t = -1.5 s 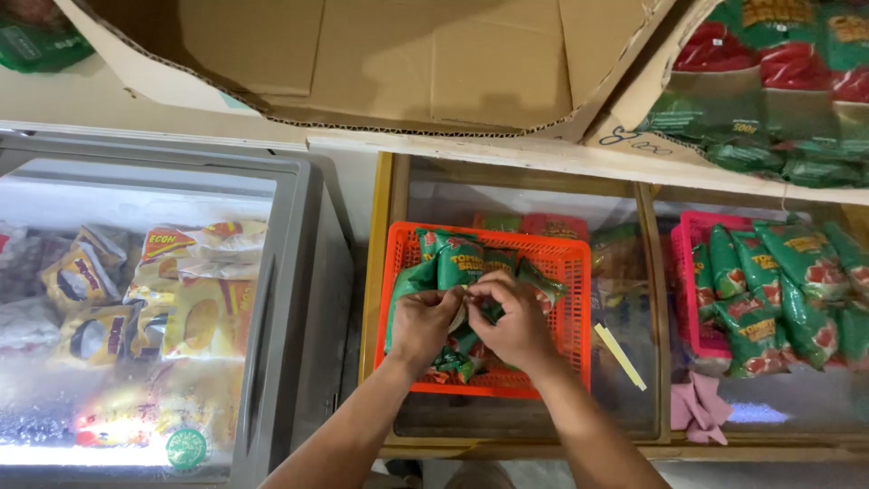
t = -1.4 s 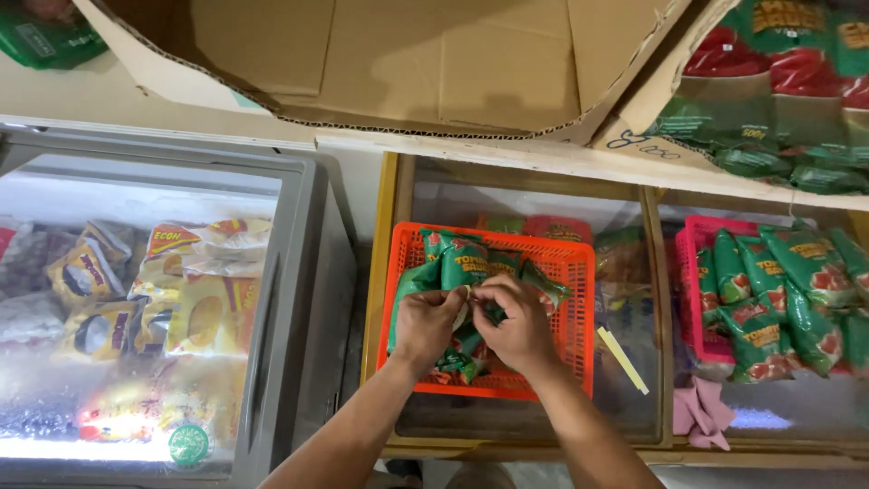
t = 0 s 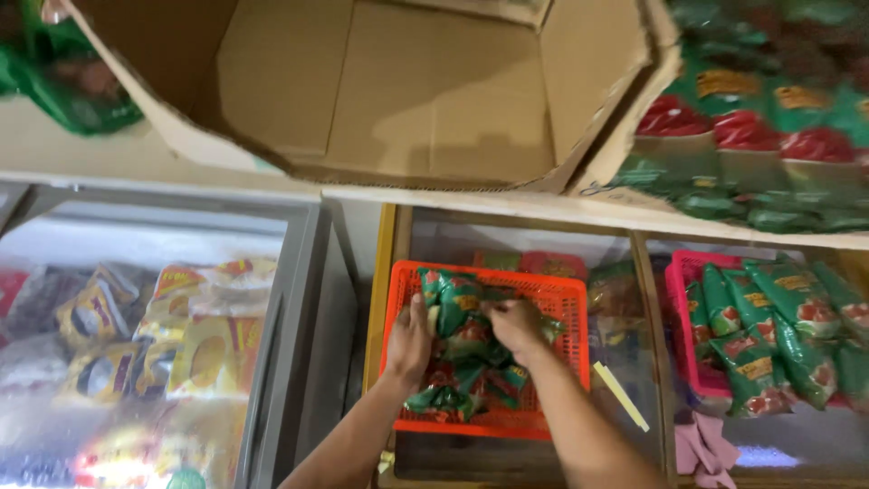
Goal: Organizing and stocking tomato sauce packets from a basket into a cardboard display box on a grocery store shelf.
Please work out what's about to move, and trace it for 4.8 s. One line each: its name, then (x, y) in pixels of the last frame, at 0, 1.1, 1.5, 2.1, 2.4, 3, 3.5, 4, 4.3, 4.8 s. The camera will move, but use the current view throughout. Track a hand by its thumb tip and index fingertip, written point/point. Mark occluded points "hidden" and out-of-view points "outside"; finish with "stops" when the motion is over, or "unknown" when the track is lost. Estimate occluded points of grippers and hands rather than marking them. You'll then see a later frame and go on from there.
green tomato sauce packet: (464, 319) (470, 304) (490, 253) (522, 19) (522, 45) (512, 59) (512, 61) (533, 109) stops
pale yellow price sticker strip: (432, 319) hidden hidden hidden hidden hidden hidden hidden hidden (466, 356)
left hand: (417, 298)/(432, 316) (476, 318)/(463, 281) (494, 235)/(493, 220) outside (520, 13)/(497, 29) (540, 120)/(507, 66) (509, 142)/(495, 71) (542, 220)/(523, 214) (499, 296)/(488, 290) (452, 354)/(463, 327)
right hand: (483, 305)/(490, 309) (505, 278)/(477, 276) (532, 187)/(494, 198) outside outside/(530, 3) (555, 1)/outside outside (560, 118)/(577, 92) (506, 250)/(517, 237) (484, 335)/(478, 339)

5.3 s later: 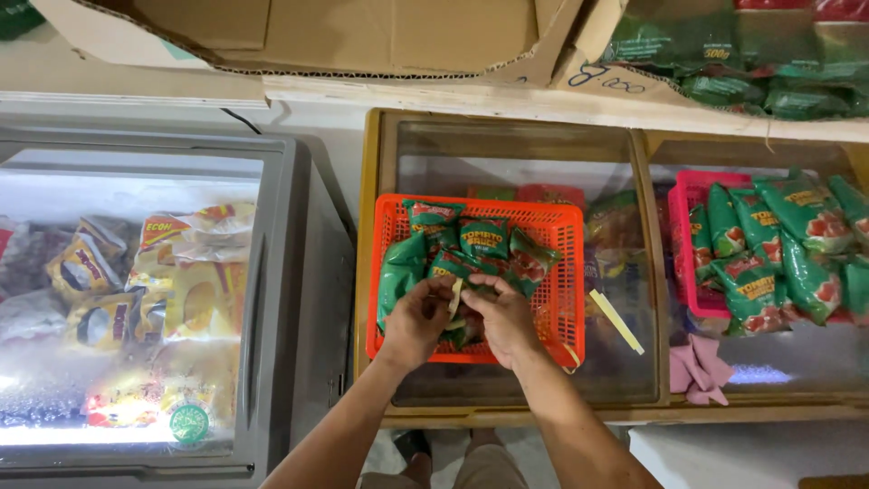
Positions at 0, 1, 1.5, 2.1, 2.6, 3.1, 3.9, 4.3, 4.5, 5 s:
green tomato sauce packet: (459, 273) (459, 273) (459, 273) (459, 273) (462, 301) (474, 293) (430, 2) outside outside outside
pale yellow price sticker strip: (455, 299) (457, 329) (460, 334) (453, 305) hidden hidden hidden (380, 30) (365, 28) hidden
left hand: (445, 305)/(451, 283) (453, 300)/(455, 299) (454, 305)/(434, 275) (437, 284)/(425, 266) (426, 272)/(427, 272) (459, 282)/(440, 288) outside outside outside outside
right hand: (467, 291)/(469, 282) (463, 319)/(462, 303) (464, 325)/(467, 314) (469, 307)/(479, 300) (488, 299)/(499, 327) (503, 270)/(488, 270) outside outside outside outside

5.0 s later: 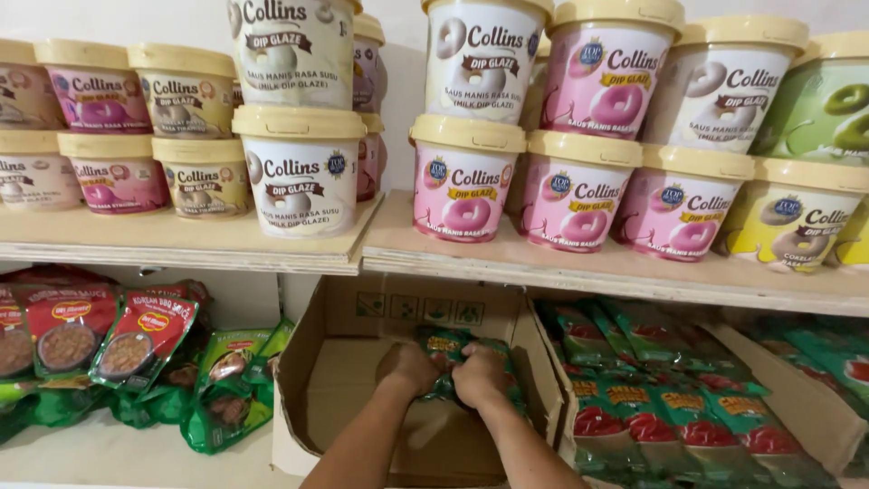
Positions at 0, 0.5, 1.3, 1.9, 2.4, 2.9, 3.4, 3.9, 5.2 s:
left hand: (443, 361)/(423, 371) (432, 372)/(411, 368) (461, 450)/(479, 443) outside outside outside outside outside outside
right hand: (459, 368)/(466, 353) (461, 379)/(462, 355) outside outside outside outside outside outside outside

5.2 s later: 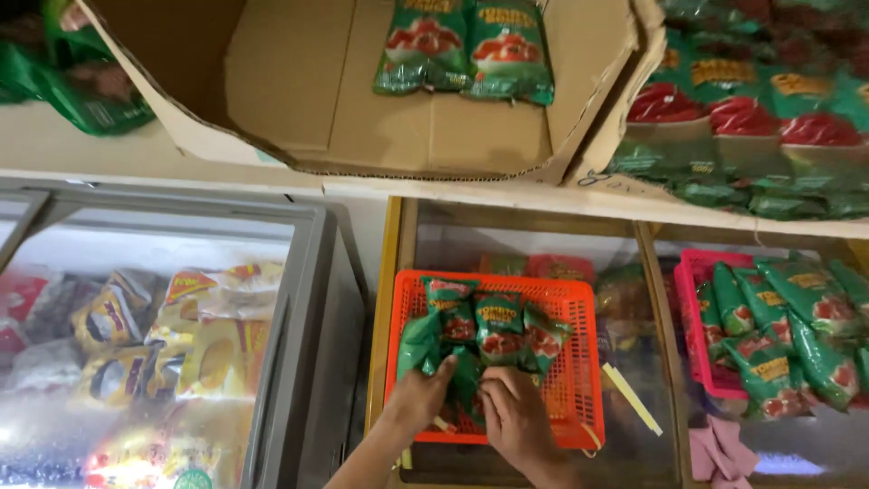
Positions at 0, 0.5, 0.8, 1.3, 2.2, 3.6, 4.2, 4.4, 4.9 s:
green tomato sauce packet: (463, 380) (484, 378) (492, 366) (470, 271) (360, 26) (344, 10) stops
left hand: (454, 355)/(445, 399) (473, 387)/(477, 377) (479, 346)/(480, 327) (459, 235)/(451, 212) (374, 13)/(356, 8) (337, 107)/(345, 81) (390, 19)/(354, 24) (440, 34)/(436, 53) (471, 268)/(469, 280)
right hand: (480, 394)/(483, 388) (465, 415)/(464, 405) (518, 341)/(495, 333) (501, 240)/(490, 223) (400, 37)/(405, 33) (421, 96)/(415, 42) (422, 78)/(427, 17) (467, 161)/(459, 157) (465, 315)/(453, 313)

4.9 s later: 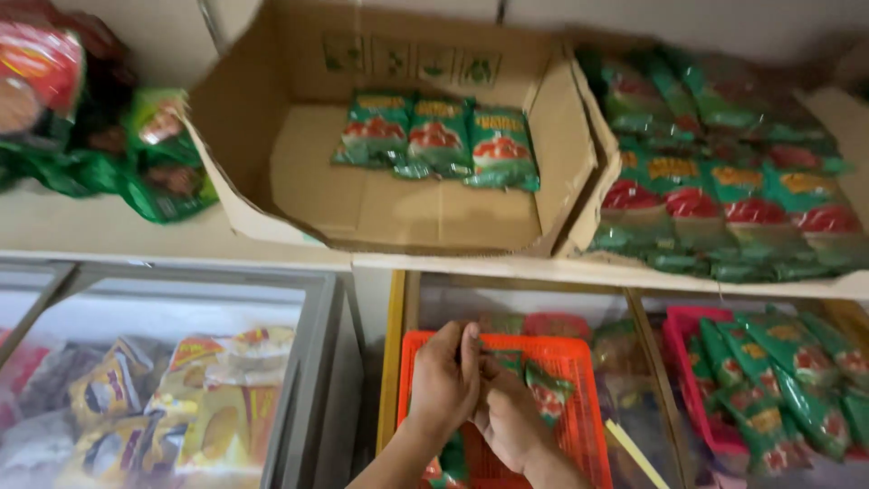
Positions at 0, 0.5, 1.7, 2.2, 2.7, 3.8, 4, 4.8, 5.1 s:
green tomato sauce packet: (504, 361) (504, 361) (504, 361) (504, 361) (504, 361) (495, 394) (504, 378) (425, 266) (378, 172)
pale yellow price sticker strip: hidden hidden (489, 422) (489, 421) (487, 431) hidden hidden (396, 295) (371, 202)
left hand: (476, 328)/(475, 339) (461, 374)/(471, 381) (483, 418)/(485, 435) (485, 423)/(486, 436) (484, 426)/(479, 438) (490, 411)/(477, 432) (498, 407)/(497, 413) (423, 265)/(408, 231) (366, 155)/(348, 151)
right hand: (472, 373)/(461, 371) (478, 425)/(475, 411) (496, 444)/(499, 425) (497, 443)/(499, 428) (498, 446)/(501, 436) (504, 384)/(514, 386) (512, 375)/(519, 378) (461, 258)/(453, 238) (398, 164)/(387, 169)

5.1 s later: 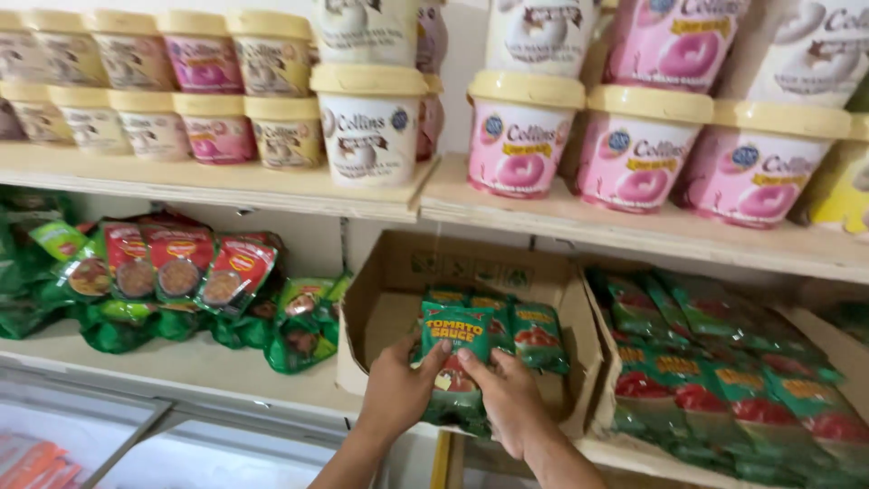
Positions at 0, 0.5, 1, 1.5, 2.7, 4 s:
green tomato sauce packet: (455, 361) (418, 305) (398, 316) (384, 308) (384, 308) hidden
pale yellow price sticker strip: (443, 380) hidden hidden hidden hidden outside
left hand: (444, 344)/(429, 338) (416, 305)/(398, 294) (408, 325)/(402, 325) (469, 364)/(460, 359) outside outside
right hand: (466, 352)/(456, 353) (421, 299)/(413, 293) (425, 320)/(425, 307) (474, 363)/(474, 347) outside outside

